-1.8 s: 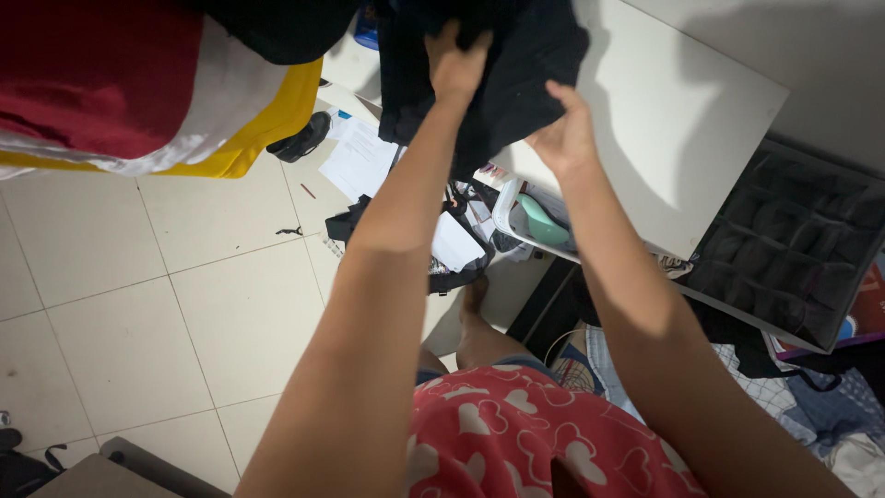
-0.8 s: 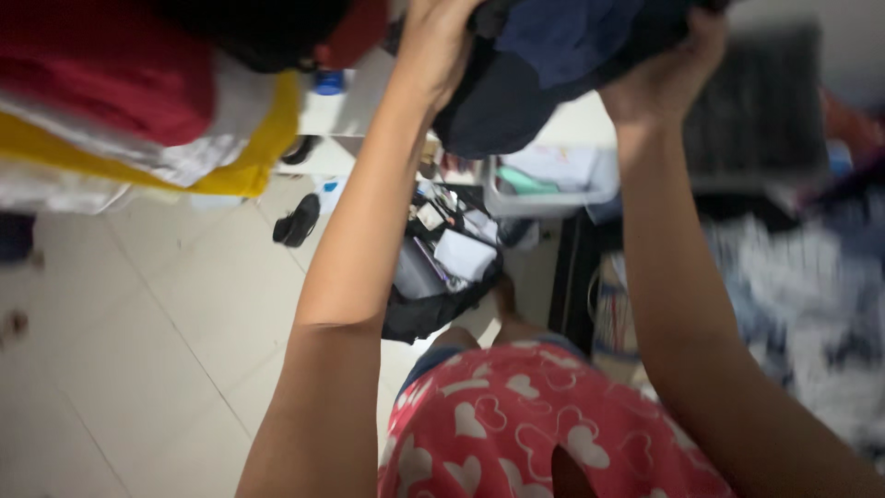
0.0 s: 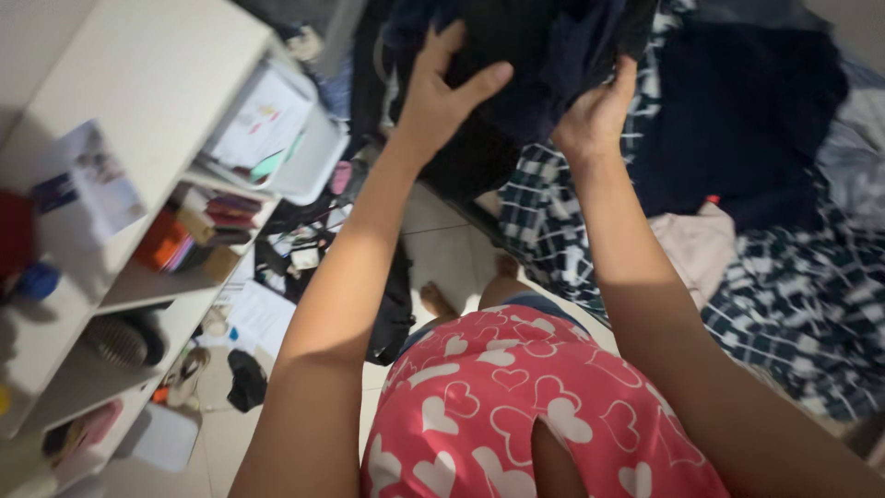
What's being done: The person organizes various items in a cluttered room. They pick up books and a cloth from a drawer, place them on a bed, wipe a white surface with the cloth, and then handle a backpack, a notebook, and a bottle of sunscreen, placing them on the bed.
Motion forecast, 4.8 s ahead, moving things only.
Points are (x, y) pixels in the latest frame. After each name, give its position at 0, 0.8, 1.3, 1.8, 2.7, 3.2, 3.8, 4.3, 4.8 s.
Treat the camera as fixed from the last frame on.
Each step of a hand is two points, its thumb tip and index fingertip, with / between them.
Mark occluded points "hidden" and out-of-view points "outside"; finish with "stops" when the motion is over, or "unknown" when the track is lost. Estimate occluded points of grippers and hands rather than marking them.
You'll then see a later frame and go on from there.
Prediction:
bundle of dark clothes: (532, 69) (545, 139) (545, 139) (545, 139) hidden hidden hidden hidden hidden
white sheet with printed photo: (91, 183) (91, 183) (91, 183) (91, 183) (121, 188) (143, 189) (65, 153) (91, 111) (101, 76)
blue 5G SIM card pack: (53, 192) (53, 192) (53, 192) (53, 192) (64, 195) (80, 198) (50, 132) (73, 76) (82, 46)
peach and red zippered pouch: (14, 232) (14, 232) (14, 232) (14, 232) (14, 232) (14, 232) (14, 232) (23, 227) (54, 198)
left hand: (503, 73)/(483, 28) (553, 145)/(536, 116) (366, 168)/(356, 156) (137, 234)/(119, 228) (142, 209)/(94, 236) (146, 220)/(118, 228) (119, 191)/(112, 197) outside (32, 228)/(26, 243)
right hand: (629, 48)/(573, 16) (605, 116)/(592, 119) (428, 75)/(424, 75) (195, 146)/(184, 134) (100, 193)/(66, 173) (104, 185)/(92, 178) (92, 124)/(93, 121) (115, 73)/(112, 68) (119, 46)/(100, 45)

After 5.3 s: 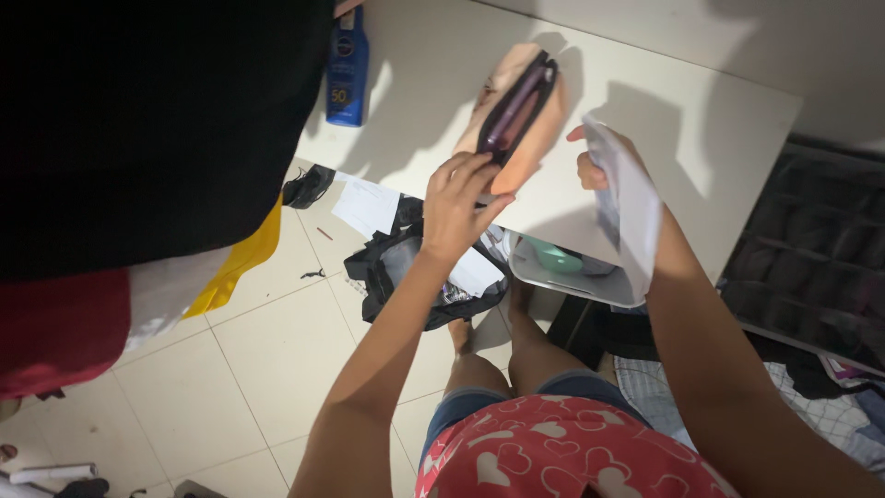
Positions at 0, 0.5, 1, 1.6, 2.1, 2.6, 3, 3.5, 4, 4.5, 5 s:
white sheet with printed photo: (625, 205) (546, 223) (571, 218) (685, 277) (709, 209) (746, 264) stops
blue 5G SIM card pack: (591, 167) (549, 180) (571, 180) (684, 244) (723, 207) (731, 217) (743, 233) stops
peach and red zippered pouch: (514, 118) (620, 182) (620, 182) (620, 182) (620, 182) (620, 182) (630, 178) (620, 174) (624, 187) (623, 190) (623, 172)
pink eyeshadow palette: (347, 6) (347, 6) (395, 4) (563, 72) (596, 78) (817, 196) (752, 206) (625, 227) (639, 210) stops
magenta tube with black cap: (320, 49) (320, 49) (320, 49) (517, 80) (493, 112) (533, 88) (533, 88) (533, 88) (520, 107) (547, 67) (664, 245)
blue Nivea sunscreen bottle: (346, 69) (346, 69) (346, 69) (509, 157) (478, 163) (508, 159) stops
left hand: (498, 194)/(488, 167) (345, 28)/(314, 14) (397, 28)/(380, 39) (535, 86)/(518, 68) (552, 104)/(544, 54) (668, 201)/(644, 130) (595, 222)/(611, 181) (599, 239)/(584, 160) stops
right hand: (598, 141)/(573, 143) (522, 143)/(554, 147) (564, 149)/(555, 171) (678, 188)/(674, 213) (775, 179)/(764, 192) (732, 160)/(734, 126) (702, 169)/(685, 143) (623, 203)/(596, 200) (543, 106)/(529, 88) (540, 83)/(551, 51) (628, 223)/(637, 193)

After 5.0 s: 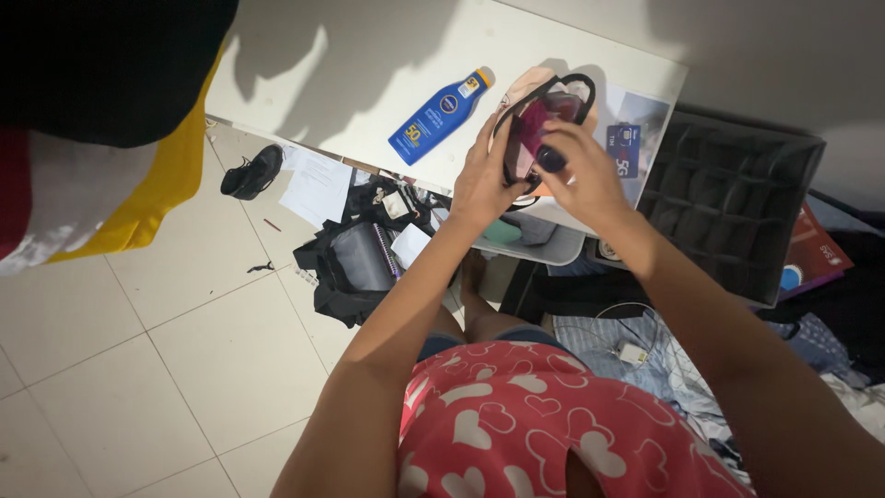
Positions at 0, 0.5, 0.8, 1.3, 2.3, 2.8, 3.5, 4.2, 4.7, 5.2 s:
magenta tube with black cap: (542, 138) (527, 114) (548, 98) stops
left hand: (527, 190)/(508, 111) (506, 187)/(508, 116) (509, 185)/(514, 122) (452, 132)/(427, 85) (503, 115)/(505, 91) (512, 126)/(510, 96) (502, 128)/(500, 97) (442, 149)/(421, 97) (453, 139)/(415, 101) (502, 224)/(495, 209)
right hand: (542, 168)/(546, 137) (516, 184)/(510, 159) (518, 175)/(515, 155) (627, 134)/(648, 106) (674, 156)/(674, 154) (519, 117)/(524, 109) (505, 130)/(506, 120) (633, 133)/(643, 118) (536, 183)/(536, 176) (514, 196)/(527, 193)

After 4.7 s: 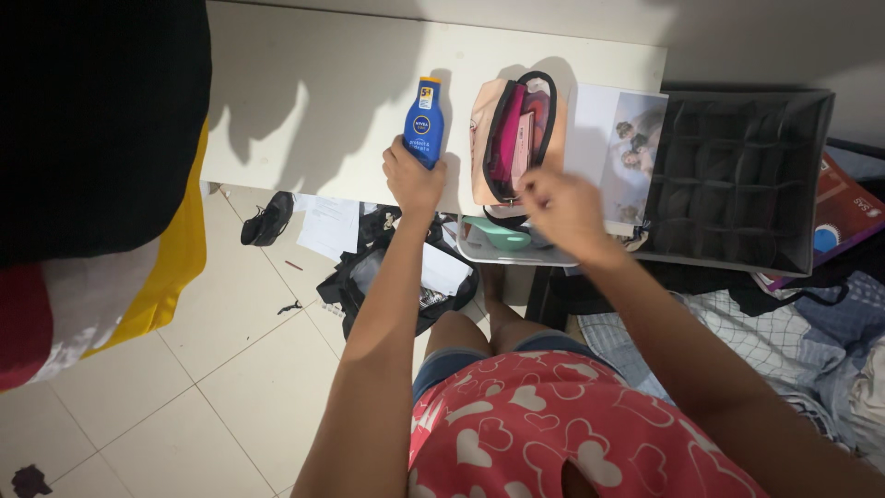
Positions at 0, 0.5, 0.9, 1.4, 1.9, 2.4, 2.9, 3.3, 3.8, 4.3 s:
blue Nivea sunscreen bottle: (422, 131) (426, 140) (426, 140) (426, 140) (426, 140) (426, 140) (429, 134) (428, 139) (555, 149) (493, 136)
left hand: (442, 161)/(399, 132) (503, 237)/(494, 223) (505, 215)/(497, 202) (490, 210)/(484, 206) (519, 162)/(485, 142) (510, 163)/(507, 141) (457, 153)/(428, 131) (452, 147)/(421, 133) (552, 190)/(525, 151) (514, 157)/(485, 143)
right hand: (528, 192)/(528, 185) (511, 207)/(523, 201) (507, 204)/(501, 205) (512, 166)/(507, 174) (521, 136)/(522, 122) (532, 68)/(531, 68) (571, 71)/(575, 60) (662, 127)/(674, 111) (651, 164)/(671, 158) (656, 166)/(678, 154)

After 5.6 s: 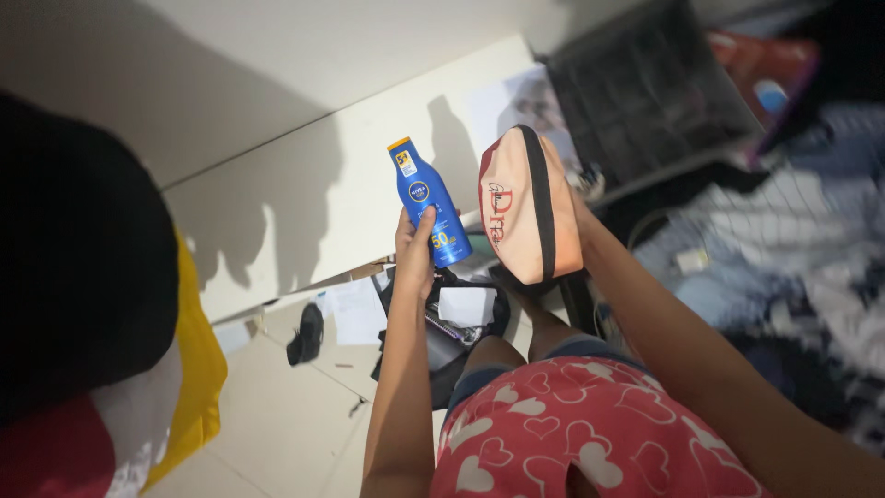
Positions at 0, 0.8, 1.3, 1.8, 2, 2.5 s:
peach and red zippered pouch: (530, 203) outside outside outside outside outside
blue Nivea sunscreen bottle: (427, 205) (701, 459) outside outside outside outside
left hand: (433, 210)/(433, 198) (677, 415)/(683, 403) outside outside/(760, 495) outside/(755, 479) outside
right hand: (513, 188)/(503, 160) outside outside outside outside outside

